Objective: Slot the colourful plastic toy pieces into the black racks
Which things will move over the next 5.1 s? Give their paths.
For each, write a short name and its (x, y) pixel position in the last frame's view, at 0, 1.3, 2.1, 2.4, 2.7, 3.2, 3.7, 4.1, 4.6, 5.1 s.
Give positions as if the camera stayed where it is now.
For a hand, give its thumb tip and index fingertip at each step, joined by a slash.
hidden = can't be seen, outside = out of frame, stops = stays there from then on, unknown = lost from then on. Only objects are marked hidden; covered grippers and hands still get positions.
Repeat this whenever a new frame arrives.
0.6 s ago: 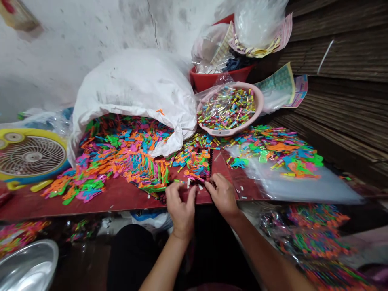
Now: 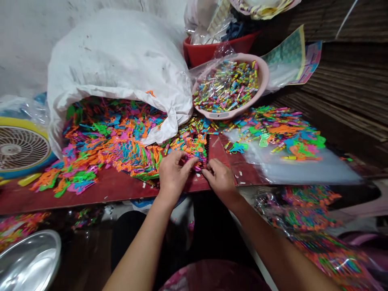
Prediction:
green and blue plastic toy pieces: (237, 148) (235, 149) (248, 154) (241, 154) (249, 151) (254, 149) stops
left hand: (196, 158)/(188, 159) (199, 184)/(201, 178) (205, 171)/(202, 170) (205, 172)/(202, 169) (205, 172)/(202, 170) (201, 172)/(199, 171) (201, 176)/(201, 178) (202, 175)/(203, 176) (204, 173)/(204, 172) (204, 172)/(203, 173)
right hand: (205, 169)/(210, 174) (242, 155)/(238, 152) (253, 155)/(246, 147) (246, 155)/(244, 150) (255, 146)/(251, 146) (230, 149)/(223, 148) (202, 172)/(203, 172) (203, 167)/(207, 175) (205, 166)/(208, 173) (204, 165)/(207, 171)

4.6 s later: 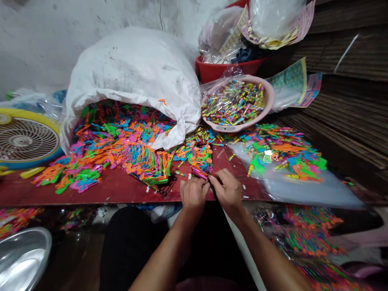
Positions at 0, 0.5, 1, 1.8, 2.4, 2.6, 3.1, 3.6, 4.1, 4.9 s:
green and blue plastic toy pieces: (258, 164) (258, 164) (258, 164) (258, 164) (258, 161) (254, 162) (237, 165) (221, 174) (224, 174) (218, 176)
left hand: (208, 183)/(208, 183) (209, 182)/(207, 183) (207, 181)/(206, 183) (206, 185)/(207, 180) (206, 185)/(207, 180) (203, 185)/(206, 179) (203, 187)/(206, 183) (203, 187)/(205, 182) (196, 182)/(189, 181) (189, 180)/(189, 171)
right hand: (211, 176)/(213, 184) (210, 176)/(212, 182) (206, 181)/(209, 185) (235, 163)/(234, 169) (250, 165)/(259, 163) (256, 170)/(259, 166) (242, 174)/(239, 170) (222, 184)/(223, 184) (222, 184)/(219, 179) (212, 183)/(212, 180)

